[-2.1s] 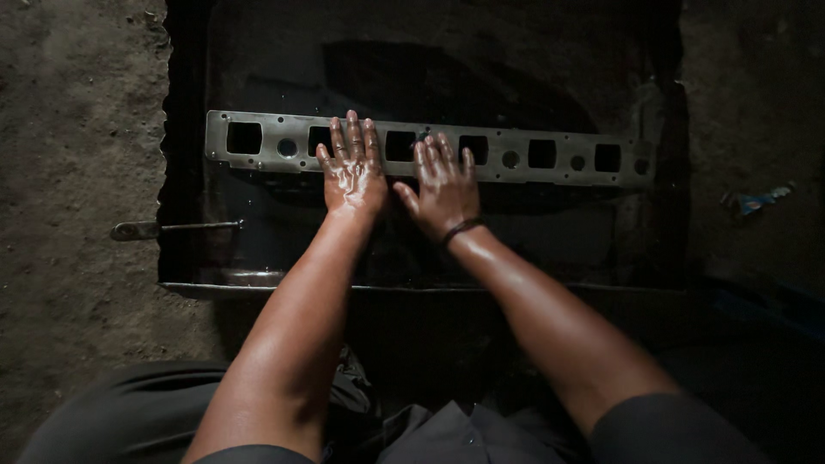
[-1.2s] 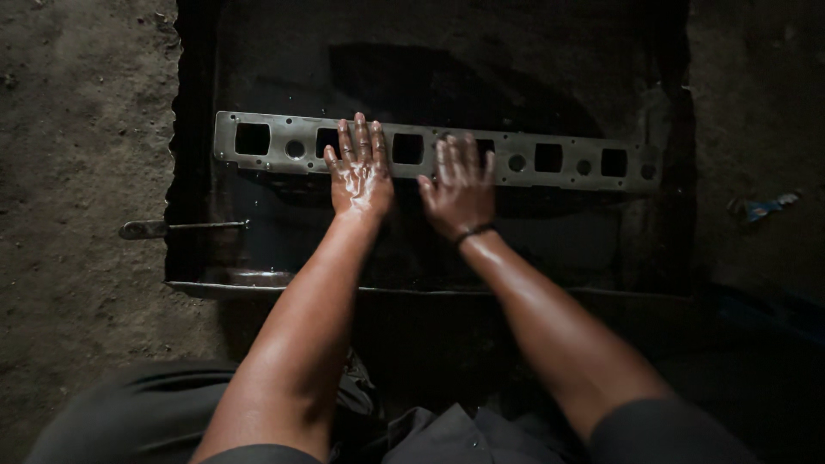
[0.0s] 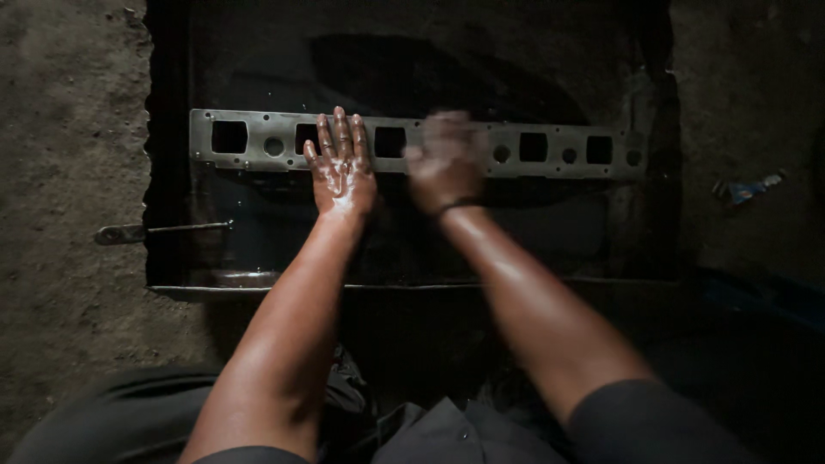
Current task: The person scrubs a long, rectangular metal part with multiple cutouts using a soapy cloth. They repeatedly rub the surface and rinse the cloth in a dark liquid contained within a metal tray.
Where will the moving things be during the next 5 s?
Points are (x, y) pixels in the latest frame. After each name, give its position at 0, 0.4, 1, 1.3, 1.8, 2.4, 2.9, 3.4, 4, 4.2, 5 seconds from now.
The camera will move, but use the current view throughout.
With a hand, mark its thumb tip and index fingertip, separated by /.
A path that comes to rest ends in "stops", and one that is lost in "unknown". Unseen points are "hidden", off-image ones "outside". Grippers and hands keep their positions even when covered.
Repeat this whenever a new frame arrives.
left hand: (359, 159)/(352, 112) (368, 176)/(353, 114) (368, 175)/(356, 118) (361, 165)/(356, 110) (360, 170)/(343, 118) (434, 202)/(408, 144) (434, 205)/(425, 140) (429, 205)/(429, 151) (429, 203)/(427, 148) (429, 201)/(428, 149) (428, 197)/(430, 143)
right hand: (413, 150)/(439, 118) (490, 143)/(518, 122) (550, 143)/(579, 129) (457, 156)/(490, 123) (529, 144)/(568, 122) (521, 157)/(535, 128) (523, 139)/(526, 129) (540, 154)/(554, 139) (572, 147)/(609, 144) (547, 156)/(587, 141) (548, 159)/(594, 147)

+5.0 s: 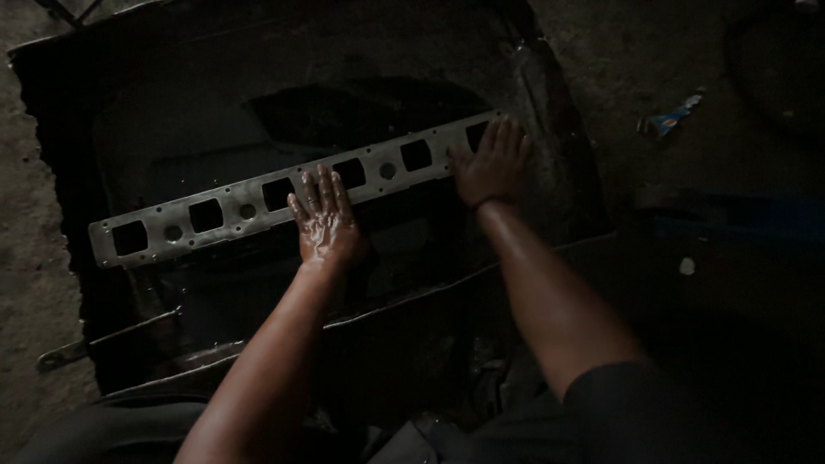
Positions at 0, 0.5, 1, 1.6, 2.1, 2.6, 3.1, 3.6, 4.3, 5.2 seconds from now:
left hand: (350, 219)/(331, 169) (351, 222)/(331, 172) (348, 219)/(330, 170) (352, 223)/(333, 173) (357, 227)/(333, 172) (351, 220)/(333, 170) (353, 220)/(333, 168) (351, 219)/(334, 167) (353, 217)/(335, 168) (376, 239)/(340, 166)
right hand: (454, 143)/(500, 115) (470, 118)/(512, 95) (470, 121)/(517, 97) (449, 144)/(488, 111) (488, 110)/(532, 97) (484, 122)/(529, 100) (489, 124)/(528, 105) (480, 142)/(527, 119) (439, 175)/(471, 143) (469, 187)/(477, 137)

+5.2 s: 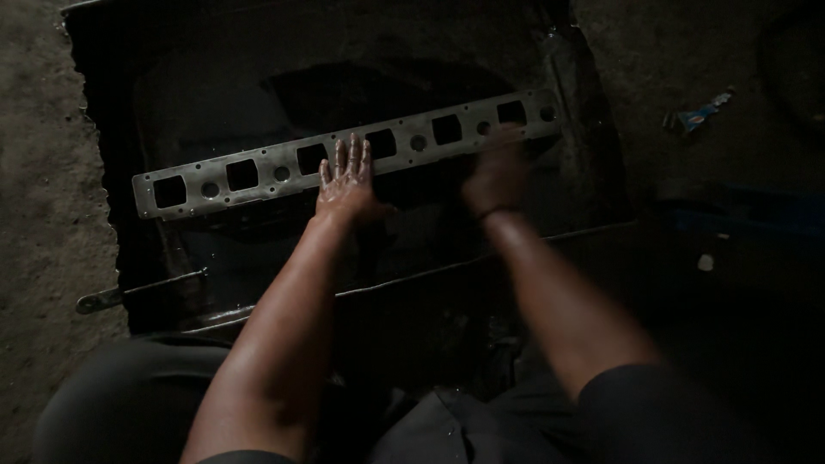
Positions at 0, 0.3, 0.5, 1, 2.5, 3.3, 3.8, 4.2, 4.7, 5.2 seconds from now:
left hand: (394, 214)/(364, 140) (395, 217)/(364, 139) (393, 214)/(362, 140) (396, 210)/(360, 137) (391, 191)/(356, 141) (364, 187)/(357, 147) (373, 187)/(355, 143) (370, 191)/(354, 145) (367, 190)/(354, 145) (371, 196)/(353, 146)
right hand: (487, 171)/(500, 121) (474, 167)/(500, 120) (427, 193)/(430, 139) (459, 173)/(469, 125) (456, 217)/(460, 201) (517, 144)/(518, 127) (511, 156)/(512, 129) (515, 142)/(522, 120) (496, 155)/(508, 131) (474, 159)/(473, 138)

